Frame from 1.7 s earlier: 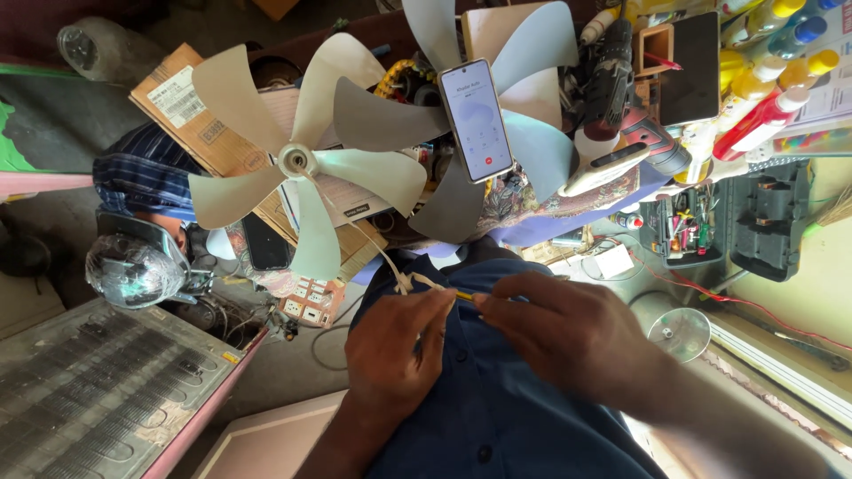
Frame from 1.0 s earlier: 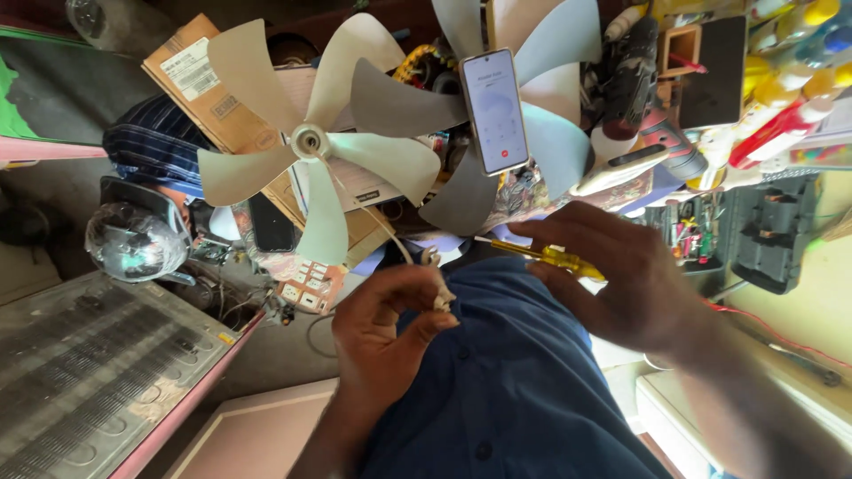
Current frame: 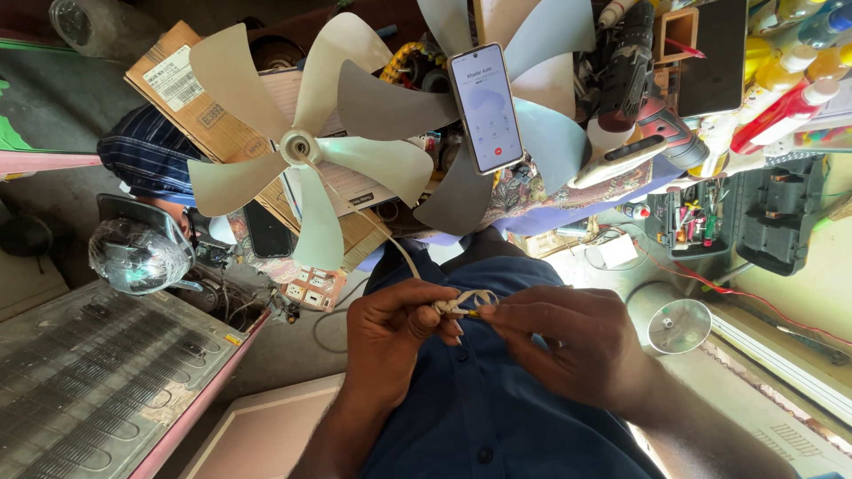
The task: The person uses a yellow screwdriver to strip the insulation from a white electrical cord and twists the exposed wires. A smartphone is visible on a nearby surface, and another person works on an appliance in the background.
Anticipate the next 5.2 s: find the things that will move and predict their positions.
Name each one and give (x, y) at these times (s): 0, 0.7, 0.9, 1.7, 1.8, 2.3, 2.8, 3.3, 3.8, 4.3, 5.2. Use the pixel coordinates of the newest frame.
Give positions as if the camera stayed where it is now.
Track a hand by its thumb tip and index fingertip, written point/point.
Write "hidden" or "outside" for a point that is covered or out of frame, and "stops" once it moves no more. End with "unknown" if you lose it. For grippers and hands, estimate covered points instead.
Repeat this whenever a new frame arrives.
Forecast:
yellow screwdriver: (477, 313) (472, 311) (475, 313) (475, 308) (485, 305) (535, 294) (510, 261) (510, 269) (530, 265) (518, 350) (524, 333)
white cord: (446, 306) (448, 304) (452, 307) (450, 308) (474, 306) (471, 315) (478, 311) (481, 319) (456, 297) (463, 303) (459, 305)
left hand: (435, 314)/(452, 293) (449, 315)/(444, 300) (455, 317)/(448, 303) (453, 326)/(453, 299) (468, 335)/(467, 308) (469, 338)/(450, 273) (483, 330)/(467, 309) (463, 326)/(482, 336) (436, 295)/(452, 310) (439, 302)/(461, 312) (440, 301)/(463, 317)
right hand: (497, 329)/(490, 309) (501, 334)/(486, 316) (502, 332)/(487, 313) (517, 331)/(498, 304) (516, 319)/(501, 294) (510, 312)/(506, 271) (496, 294)/(479, 270) (507, 315)/(496, 300) (529, 292)/(512, 239) (493, 344)/(484, 314) (501, 337)/(497, 328)

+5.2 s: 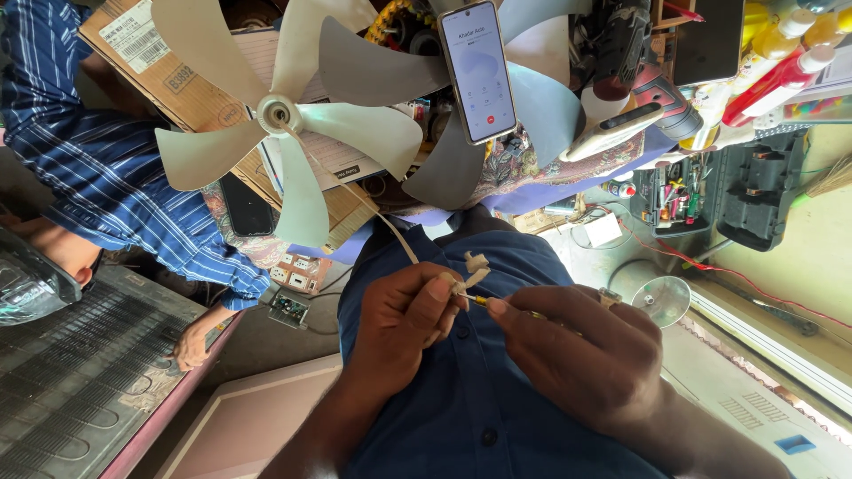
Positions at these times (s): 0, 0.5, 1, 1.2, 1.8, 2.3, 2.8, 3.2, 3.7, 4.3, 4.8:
yellow screwdriver: (530, 314) (530, 318) (489, 293) (518, 305) (473, 298) (479, 313) (519, 318) (510, 317) (463, 317) (492, 322) (480, 322)
white cord: (459, 286) (464, 286) (465, 279) (462, 277) (454, 285) (455, 308) (450, 291) (450, 297) (438, 305) (460, 319) (466, 318)
left hand: (440, 282)/(463, 298) (454, 286)/(462, 278) (459, 284)/(459, 274) (456, 282)/(458, 270) (452, 292)/(448, 274) (452, 313)/(458, 293) (446, 297)/(445, 277) (424, 298)/(444, 279) (426, 298)/(437, 284) (458, 313)/(463, 309) (469, 324)/(447, 328)
right hand: (505, 319)/(502, 309) (518, 316)/(505, 302) (522, 309)/(505, 297) (514, 315)/(505, 299) (495, 312)/(490, 300) (501, 324)/(499, 317) (502, 325)/(491, 309) (488, 329)/(476, 309) (482, 327)/(468, 316) (504, 325)/(500, 316) (488, 336)/(492, 320)

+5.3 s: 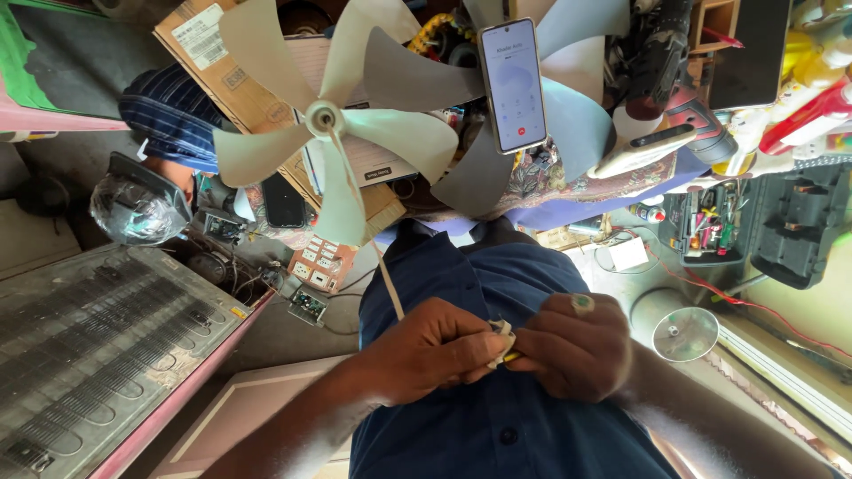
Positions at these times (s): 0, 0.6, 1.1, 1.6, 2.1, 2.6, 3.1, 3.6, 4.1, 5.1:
yellow screwdriver: (511, 357) (527, 319) (519, 341) (511, 330) (515, 348) (519, 368) (523, 391) (505, 351) (488, 367) (498, 392)
white cord: (498, 349) (483, 317) (502, 325) (501, 315) (515, 359) (511, 381) (514, 397) (494, 341) (464, 340) (473, 359)
left hand: (496, 335)/(468, 378) (474, 327)/(478, 324) (474, 330)/(498, 303) (481, 315)/(491, 293) (499, 357)/(495, 351) (497, 384)/(486, 389) (499, 390)/(489, 418) (479, 369)/(486, 341) (455, 386)/(471, 351) (475, 416)/(475, 382)
right hand: (496, 360)/(515, 336) (511, 337)/(512, 315) (536, 335)/(524, 364) (529, 329)/(512, 358) (533, 371)/(521, 364) (523, 392)/(518, 372) (539, 393)/(545, 363) (513, 353)/(513, 330) (506, 379)/(493, 353) (516, 395)/(492, 400)

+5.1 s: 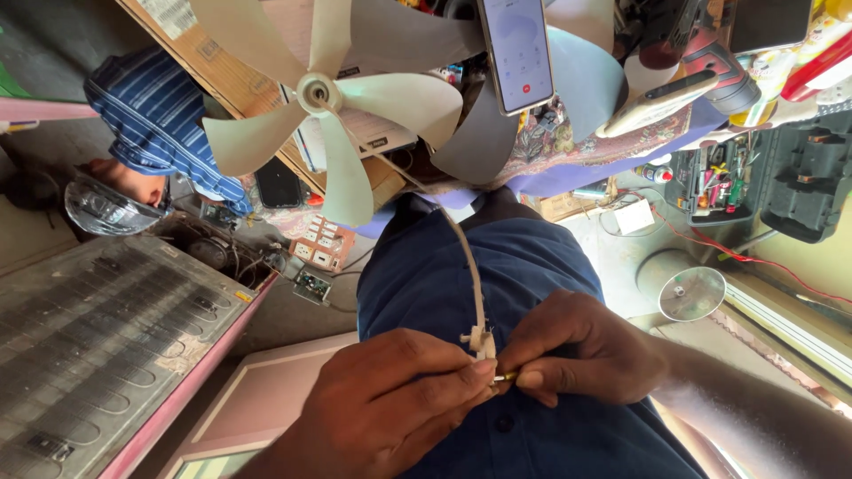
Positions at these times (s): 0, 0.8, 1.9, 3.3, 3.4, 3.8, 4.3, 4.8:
yellow screwdriver: (509, 377) (510, 389) (491, 376) (489, 404) (487, 408) (490, 399) (594, 311) (568, 320)
white cord: (482, 346) (491, 357) (486, 349) (468, 383) (468, 383) (475, 379) (469, 340) (478, 325)
left hand: (485, 405)/(486, 371) (496, 405)/(474, 363) (463, 397)/(469, 352) (445, 418)/(464, 395) (448, 415)/(465, 398) (464, 433)/(469, 393) (461, 385)/(456, 319) (462, 333)/(457, 313)
right hand: (527, 380)/(502, 385) (525, 390)/(506, 387) (515, 377)/(505, 352) (512, 398)/(491, 378) (510, 398)/(491, 377) (508, 397)/(495, 368) (557, 318)/(548, 300) (506, 331)/(497, 308)

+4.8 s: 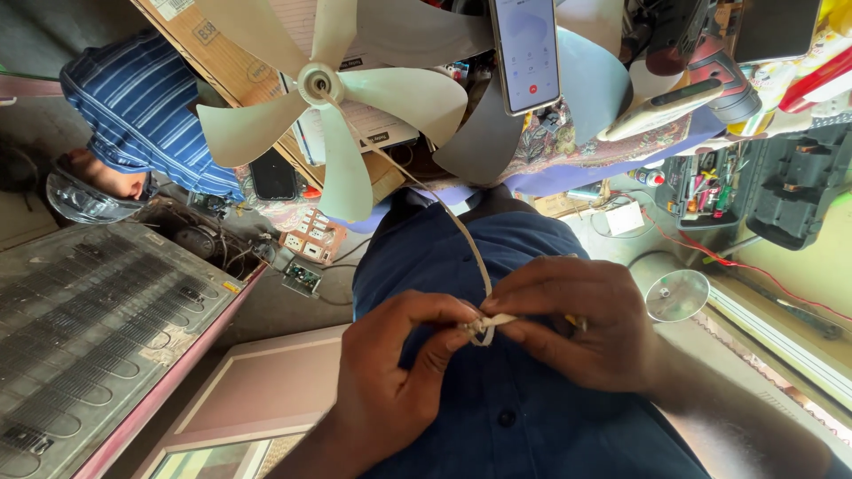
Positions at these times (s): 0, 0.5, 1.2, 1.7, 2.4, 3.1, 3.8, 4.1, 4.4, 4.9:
yellow screwdriver: (572, 321) (576, 306) (585, 352) (598, 371) (587, 335) (584, 364) (568, 317) (567, 307) (555, 318) (552, 318)
white cord: (482, 325) (487, 323) (481, 320) (448, 272) (480, 305) (494, 321) (476, 300) (480, 330) stops
left hand: (467, 333)/(461, 312) (471, 337)/(469, 303) (479, 325)/(472, 310) (487, 324)/(482, 319) (476, 311)/(467, 298) (491, 314)/(486, 305) (479, 309)/(475, 286) (473, 329)/(472, 307) (466, 330)/(469, 326) (479, 347)/(475, 330)
right hand: (510, 331)/(501, 308) (517, 310)/(506, 286) (497, 325)/(501, 306) (500, 329)/(510, 316) (501, 311)/(505, 294) (505, 329)/(508, 311) (497, 306)/(500, 287) (509, 335)/(500, 323) (498, 367)/(497, 332) (493, 368)/(501, 329)

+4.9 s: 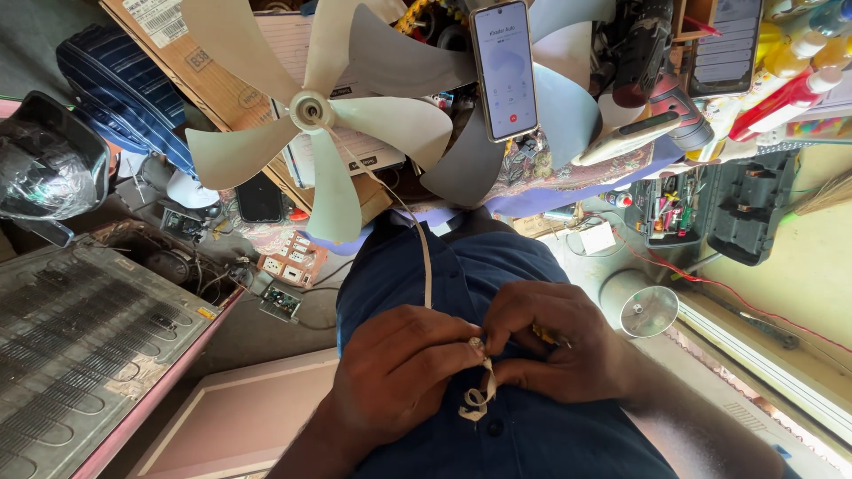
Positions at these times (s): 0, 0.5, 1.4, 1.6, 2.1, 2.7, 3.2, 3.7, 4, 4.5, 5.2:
yellow screwdriver: (546, 333) (561, 361) (532, 313) (530, 314) (544, 323) (517, 321) (488, 317) (526, 321) (481, 334) (478, 319) hidden
white cord: (479, 349) (479, 348) (449, 307) (445, 300) (434, 298) (442, 299) (454, 310) (468, 319) (473, 327) (468, 312) (478, 349)
left hand: (477, 363)/(475, 347) (488, 363)/(473, 350) (443, 318)/(401, 285) (442, 314)/(419, 295) (430, 310)/(429, 287) (436, 316)/(432, 295) (447, 326)/(443, 312) (467, 329)/(456, 313) (466, 326)/(456, 334) (458, 317)/(459, 311) (472, 336)/(455, 345)
right hand: (490, 384)/(497, 345) (484, 393)/(497, 355) (463, 328)/(471, 291) (465, 330)/(471, 287) (504, 330)/(486, 277) (484, 322)/(488, 294) (502, 330)/(484, 304) (489, 337)/(482, 316) (474, 341)/(483, 316) (495, 323)/(485, 307) (473, 353)/(481, 332)

